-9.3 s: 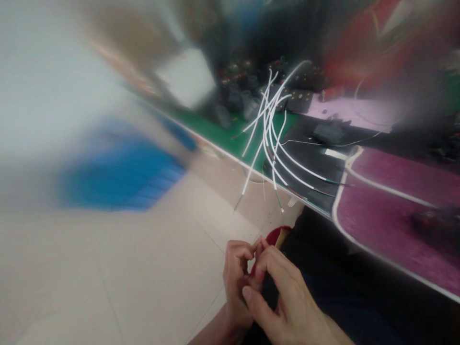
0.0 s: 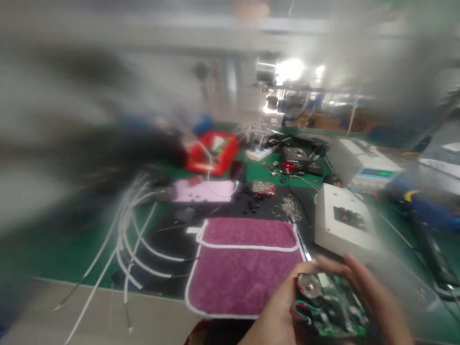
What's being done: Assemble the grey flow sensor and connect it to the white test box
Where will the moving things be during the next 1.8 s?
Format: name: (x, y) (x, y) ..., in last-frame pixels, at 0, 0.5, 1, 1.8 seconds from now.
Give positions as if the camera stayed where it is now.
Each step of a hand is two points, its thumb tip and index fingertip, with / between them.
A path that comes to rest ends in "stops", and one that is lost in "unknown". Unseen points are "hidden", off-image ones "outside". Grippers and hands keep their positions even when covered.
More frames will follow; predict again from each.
grey flow sensor with white cable: (331, 305) (266, 204) (325, 253) (332, 251)
left hand: (351, 321)/(338, 266) (298, 229)/(301, 206) (368, 260)/(327, 223) (365, 261)/(331, 228)

